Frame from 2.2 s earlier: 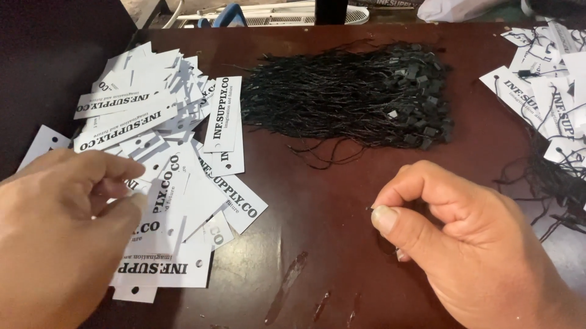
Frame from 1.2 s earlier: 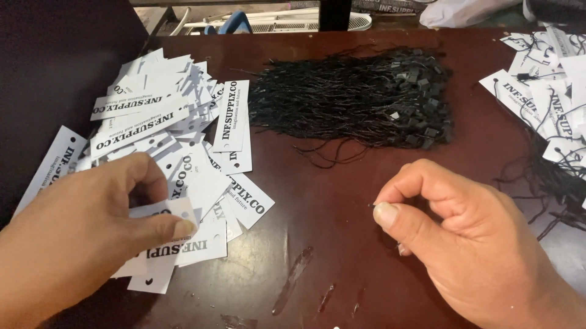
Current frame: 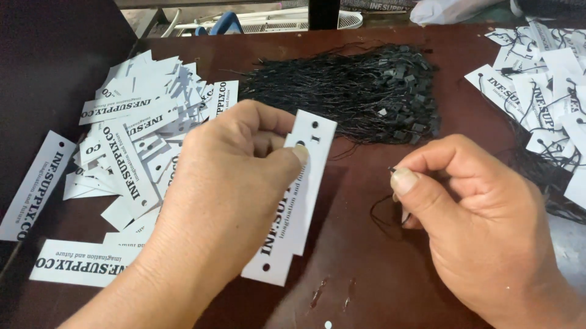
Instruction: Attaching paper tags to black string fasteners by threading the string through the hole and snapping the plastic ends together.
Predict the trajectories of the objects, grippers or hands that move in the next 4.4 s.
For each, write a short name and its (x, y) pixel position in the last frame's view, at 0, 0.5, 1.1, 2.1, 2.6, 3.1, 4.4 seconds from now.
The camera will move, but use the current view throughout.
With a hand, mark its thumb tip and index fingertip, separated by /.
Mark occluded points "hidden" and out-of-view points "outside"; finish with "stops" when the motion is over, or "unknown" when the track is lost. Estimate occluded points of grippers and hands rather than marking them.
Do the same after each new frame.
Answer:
white printed paper tag: (309, 181) (326, 209) (242, 193) (393, 244) (408, 226) (409, 181) (422, 244)
white printed paper tag: (273, 247) (295, 269) hidden (165, 171) stops
black string fastener: (380, 208) (381, 208) (379, 209) (407, 158) (497, 116) (431, 159) hidden
left hand: (297, 156)/(304, 142) (326, 156)/(324, 150) (228, 115)/(217, 147) (357, 199)/(365, 187) (404, 198)/(420, 180) (394, 195)/(415, 172) (413, 175)/(412, 184)
right hand: (400, 174)/(403, 184) (401, 174)/(404, 184) (396, 177)/(397, 189) (407, 162)/(407, 169) (501, 127)/(504, 126) (441, 161)/(445, 167) (431, 173)/(417, 175)

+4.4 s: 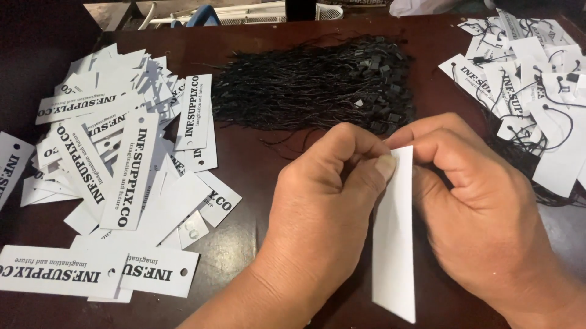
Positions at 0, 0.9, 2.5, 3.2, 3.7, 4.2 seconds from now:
white printed paper tag: (396, 233) (405, 221) (426, 169) (543, 143) (561, 146) (578, 149)
black string fastener: hidden hidden (404, 126) (517, 115) (529, 115) (539, 114)
left hand: (386, 165)/(385, 174) (383, 159)/(375, 152) (348, 113)/(334, 123) (427, 187)/(416, 198) (475, 269)/(496, 251) (376, 157)/(391, 164)
right hand: (403, 162)/(390, 165) (413, 168)/(399, 174) (448, 131)/(459, 110) (538, 130)/(568, 85) unknown

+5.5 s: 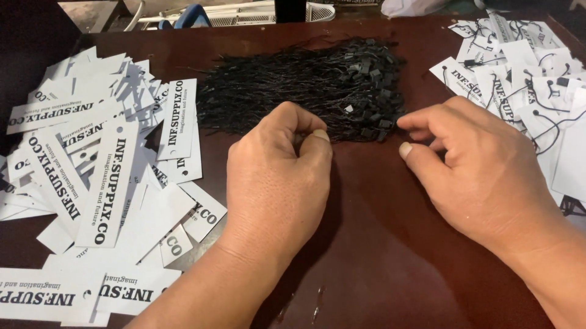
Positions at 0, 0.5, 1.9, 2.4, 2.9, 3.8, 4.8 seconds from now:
black string fastener: hidden hidden (420, 137) (414, 134) (428, 125) (438, 115) (400, 168)
left hand: (309, 139)/(324, 152) (310, 141)/(324, 150) (366, 167)/(372, 142) (390, 148)/(412, 110) (375, 136)/(370, 150) (374, 134)/(370, 142) (355, 124)/(360, 124)
right hand: (412, 148)/(403, 131) (408, 152)/(398, 138) (428, 136)/(426, 134) (422, 142)/(419, 128) (464, 122)/(444, 113) (449, 113)/(433, 114) (467, 135)/(460, 116)

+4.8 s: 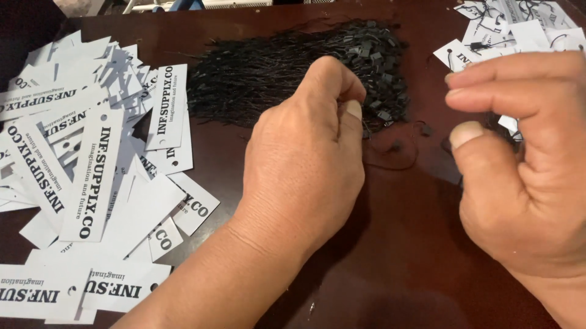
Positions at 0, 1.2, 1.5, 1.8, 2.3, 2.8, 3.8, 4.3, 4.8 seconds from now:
white printed paper tag: (92, 175) (92, 175) (92, 175) (92, 175) (92, 175) (121, 127) (403, 119) (403, 126) (406, 126)
black string fastener: (398, 155) (404, 157) (402, 156) (401, 145) (397, 176) (398, 176) (413, 145) (420, 128) hidden
left hand: (351, 109)/(356, 108) (404, 130)/(406, 72) (399, 136)/(402, 75) (388, 118)/(385, 80) (150, 119)/(84, 116) (149, 129)/(108, 113) (414, 132)/(415, 132) (413, 140)/(419, 131) (414, 140)/(418, 141)
right hand: (471, 119)/(463, 97) (399, 152)/(401, 148) (403, 152)/(397, 145) (406, 138)/(412, 141) (409, 130)/(412, 135) (411, 131)/(413, 136) (413, 133)/(417, 143) (420, 133)/(416, 142) (411, 134)/(416, 142)

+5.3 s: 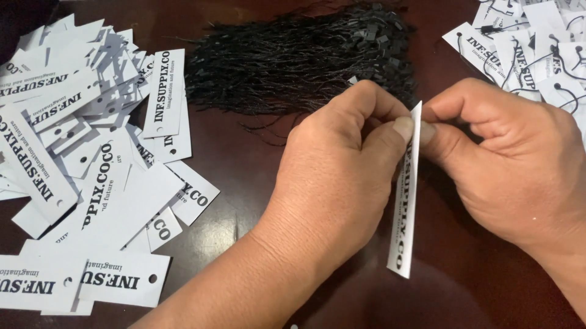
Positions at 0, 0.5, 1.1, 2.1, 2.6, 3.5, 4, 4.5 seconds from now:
white printed paper tag: (406, 190) (439, 201) (487, 201) (444, 161) (471, 121) hidden hidden outside
black string fastener: hidden hidden hidden (401, 105) (456, 85) hidden hidden outside
left hand: (403, 126)/(406, 140) (414, 131)/(399, 148) (403, 125)/(387, 152) (374, 92)/(373, 114) (400, 113)/(396, 130) (429, 142)/(412, 162) (500, 182)/(495, 174) (534, 201)/(537, 208)
right hand: (410, 123)/(418, 127) (430, 130)/(414, 131) (420, 136)/(403, 138) (431, 117)/(420, 108) (483, 83)/(503, 66) unknown

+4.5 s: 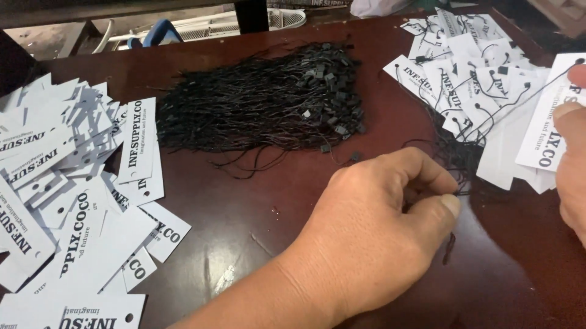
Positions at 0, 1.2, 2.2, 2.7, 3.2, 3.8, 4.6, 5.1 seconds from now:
white printed paper tag: (549, 114) (540, 131) (514, 115) (514, 115) (514, 115) (514, 115) hidden hidden
black string fastener: (517, 102) (505, 133) (497, 128) (497, 128) (497, 128) (497, 128) hidden hidden
black string fastener: hidden hidden hidden (350, 157) (343, 157) (339, 165) (382, 109) (333, 152)
left hand: (445, 203)/(453, 209) (353, 135)/(363, 145) (263, 156)/(277, 160) (263, 156)/(278, 163) (269, 160)/(283, 167) (337, 187)/(340, 150) (227, 138)/(233, 134) (303, 167)/(293, 167)
right hand: outside/(571, 86) (568, 104)/(548, 93) (343, 156)/(321, 145) (377, 133)/(367, 124) (364, 142)/(358, 143) (346, 165)/(355, 158) (446, 90)/(449, 78) (366, 143)/(358, 115)

